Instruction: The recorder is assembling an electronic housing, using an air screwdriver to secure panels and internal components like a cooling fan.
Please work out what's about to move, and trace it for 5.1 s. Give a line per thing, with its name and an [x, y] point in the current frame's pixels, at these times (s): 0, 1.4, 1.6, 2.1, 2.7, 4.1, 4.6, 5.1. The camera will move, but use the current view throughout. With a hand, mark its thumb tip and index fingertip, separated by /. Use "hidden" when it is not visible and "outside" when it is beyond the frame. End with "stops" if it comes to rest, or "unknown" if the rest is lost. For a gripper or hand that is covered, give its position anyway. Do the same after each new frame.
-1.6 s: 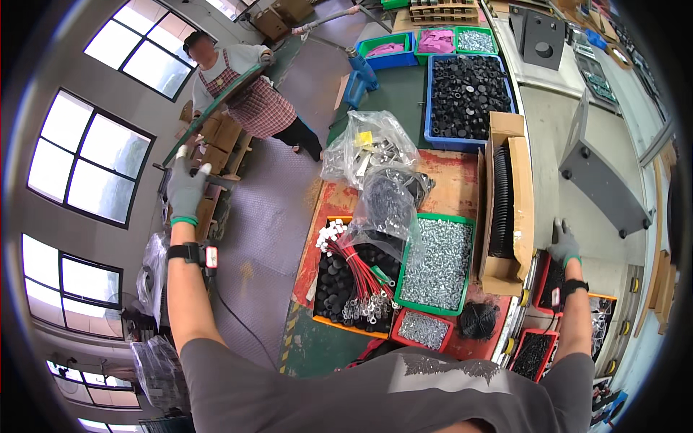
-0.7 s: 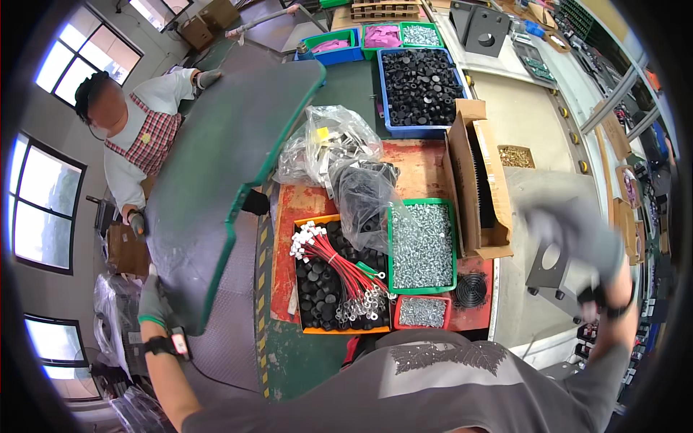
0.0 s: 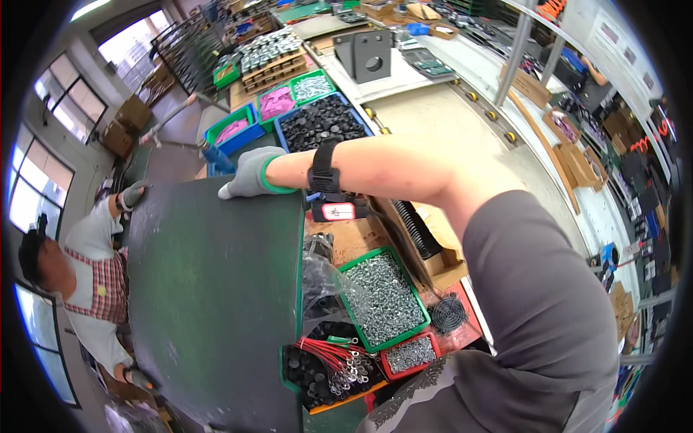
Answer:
green pallet board: [217, 292] [474, 135] [462, 132] [450, 137] [466, 130] [464, 124] [472, 128] [472, 128]
white padded pallet board: hidden hidden hidden hidden hidden hidden [611, 377] [562, 375]
left hand: [198, 410]/[207, 400] [395, 116]/[396, 126] [387, 127]/[387, 137] [376, 148]/[368, 162] [470, 197]/[467, 166] [461, 188]/[454, 177] [565, 200]/[554, 195] [516, 389]/[522, 383]
right hand: [222, 195]/[245, 172] [551, 131]/[557, 141] [539, 123]/[548, 131] [523, 123]/[527, 131] [517, 231]/[515, 206] [533, 239]/[526, 215] [629, 371]/[636, 355] [507, 429]/[526, 416]

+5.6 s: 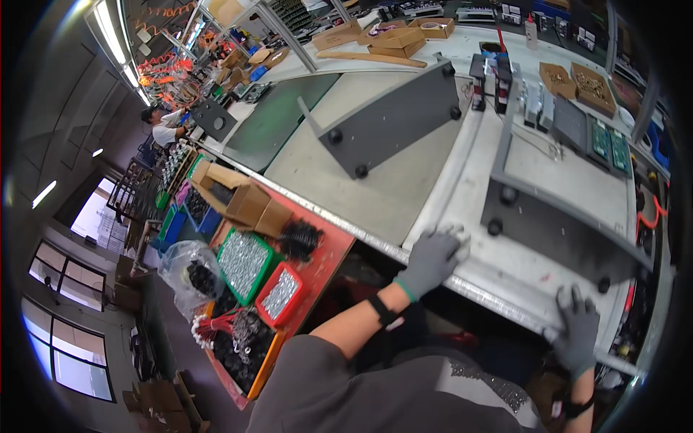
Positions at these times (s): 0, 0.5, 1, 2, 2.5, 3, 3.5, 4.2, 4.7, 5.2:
beige pallet board: [363, 162] [363, 162] [363, 162] [363, 162] [363, 162] [363, 162] [363, 162] [363, 162] [363, 162] [343, 140]
white padded pallet board: [536, 200] [534, 207] [516, 206] [524, 219] stops
red air screwdriver: hidden hidden hidden [646, 301] [646, 301] [637, 280] [654, 270] [582, 304] [568, 314] [552, 296]
left hand: [463, 254]/[463, 238] [496, 333]/[494, 326] [479, 355]/[477, 351] [505, 319]/[507, 306] [510, 292]/[519, 274] [488, 311]/[499, 296] [499, 190]/[507, 144] [387, 119]/[389, 99] [381, 198]/[381, 186] [368, 192]/[371, 182]
right hand: [547, 338]/[565, 290] [617, 313]/[627, 293] [616, 316]/[626, 300] outside/[527, 427] [570, 405]/[575, 383] [628, 295]/[640, 292] [651, 252]/[653, 253] [599, 300]/[592, 277] [574, 350]/[579, 322] [556, 331]/[561, 304]

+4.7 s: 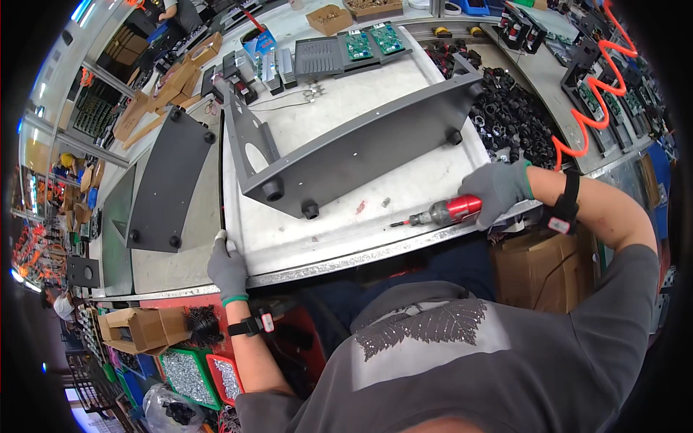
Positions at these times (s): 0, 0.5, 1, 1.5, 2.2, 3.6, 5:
beige pallet board: [179, 222] [178, 215] [167, 228] [150, 231] [167, 229] stops
dark gray metal housing: [346, 152] [346, 152] [346, 152] [346, 152] [346, 152] [368, 163] [367, 168]
red air screwdriver: [453, 210] [422, 210] [426, 208] [444, 202] [425, 208] [461, 137] [459, 135]
left hand: [229, 245]/[223, 235] [218, 247]/[215, 237] [205, 247]/[203, 237] [190, 220]/[187, 212] [218, 153]/[230, 142] [440, 212]/[421, 212] [434, 214]/[412, 220]
right hand: [486, 229]/[472, 204] [452, 231]/[440, 206] [456, 229]/[444, 202] [468, 224]/[458, 195] [456, 227]/[444, 205] [463, 158]/[470, 137] [456, 152]/[470, 131]

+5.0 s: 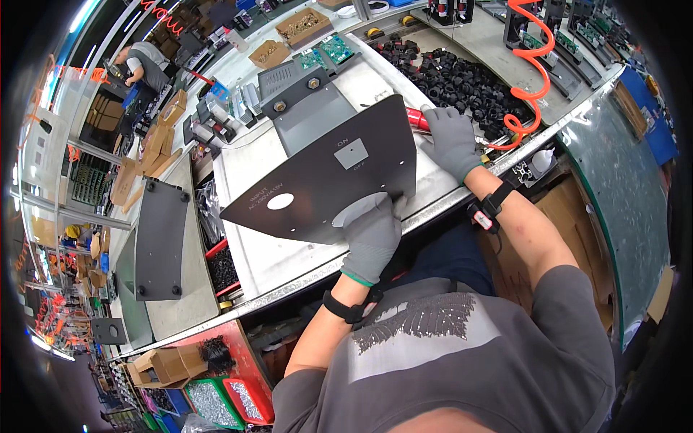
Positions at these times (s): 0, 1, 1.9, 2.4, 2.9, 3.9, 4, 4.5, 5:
dark gray metal housing: [330, 173] [301, 162] [292, 164] stops
red air screwdriver: [417, 119] [400, 122] [423, 119] stops
cardboard box of fans: [531, 244] [531, 244] [562, 272] [553, 279] [560, 272] [557, 279] [558, 276] [555, 270] [552, 272]
flat cardboard sheet: hidden hidden [588, 271] [588, 271] [565, 277] [570, 268] [572, 260] hidden [635, 209]
left hand: [405, 199]/[386, 211] [395, 199]/[375, 208] [413, 233]/[415, 216] [451, 234]/[465, 218] [555, 273]/[567, 255] [502, 263]/[535, 230] [501, 246]/[532, 207] [493, 261]/[522, 220] [491, 241]/[506, 227]
right hand: [418, 136]/[426, 112] [413, 142]/[416, 122] [574, 261]/[576, 263] [524, 266]/[526, 266] [568, 255]/[573, 254] [569, 262]/[585, 254] [576, 265]/[586, 262] unknown

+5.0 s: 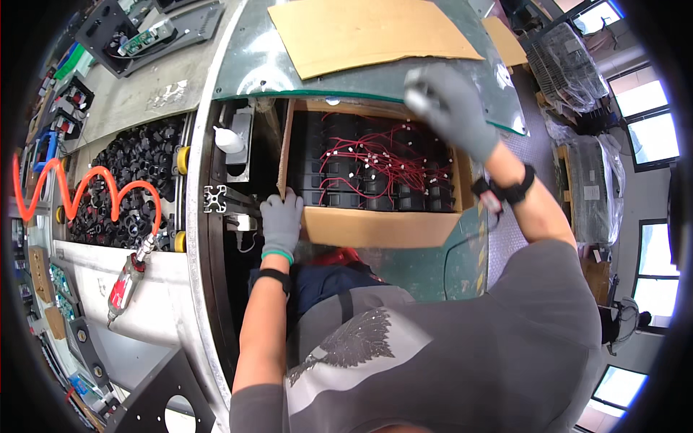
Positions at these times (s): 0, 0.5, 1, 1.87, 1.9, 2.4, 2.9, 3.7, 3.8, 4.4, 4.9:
cardboard box of fans: [374, 173] [375, 170] [370, 169] [386, 175] [383, 174] [375, 176] [376, 176] [306, 263] stops
black cooling fan: hidden hidden hidden [326, 198] [326, 198] [320, 191] [315, 190] [303, 242] [257, 300] hidden [148, 355]
left hand: [297, 225]/[291, 200] [294, 222]/[290, 207] [292, 228]/[287, 212] [297, 235]/[292, 198] [292, 231]/[283, 192] [285, 204]/[272, 176] [298, 236]/[287, 210] [288, 316]/[249, 238] [261, 385]/[237, 286] unknown
right hand: [415, 102]/[416, 91] [451, 176]/[478, 162] [457, 176]/[490, 163] [329, 204]/[325, 203] [323, 204]/[318, 202] [327, 203]/[322, 194] [325, 199]/[326, 196] [305, 225]/[317, 201] [231, 322]/[252, 276] unknown

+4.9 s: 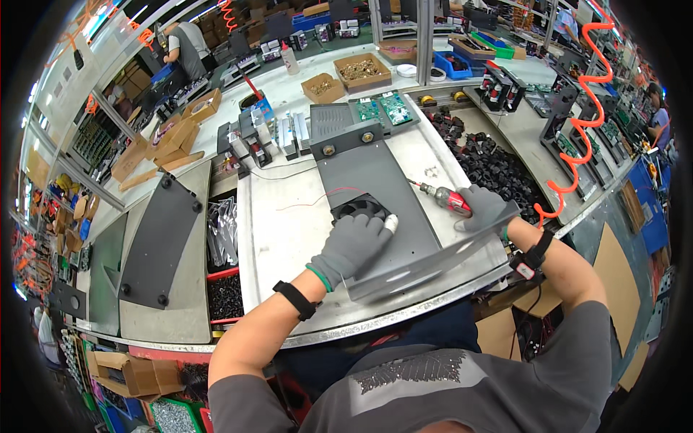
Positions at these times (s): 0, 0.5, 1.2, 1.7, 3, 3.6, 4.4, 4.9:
dark gray metal housing: [401, 222] [401, 222] [401, 222] [401, 222] [401, 222] [401, 222] [406, 225] [422, 239]
red air screwdriver: [452, 200] [517, 242] [449, 289] [440, 289] [419, 330] [456, 328] [484, 299] [434, 336]
small black screws: hidden hidden [231, 292] [239, 280] [291, 285] [295, 291] stops
single black screw: hidden hidden hidden hidden hidden [353, 322] [440, 240] [358, 312]
left hand: [377, 237]/[392, 219] [213, 271]/[206, 256] [233, 292]/[230, 288] [242, 282]/[243, 273] [288, 291]/[280, 270] [354, 326]/[352, 314] [443, 265]/[440, 252] [344, 311]/[346, 293]
right hand: [459, 228]/[460, 194] [526, 256]/[514, 236] [464, 303]/[452, 282] [469, 295]/[447, 276] [442, 352]/[433, 328] [462, 359]/[463, 334] [473, 330]/[478, 308] [440, 366]/[440, 339]

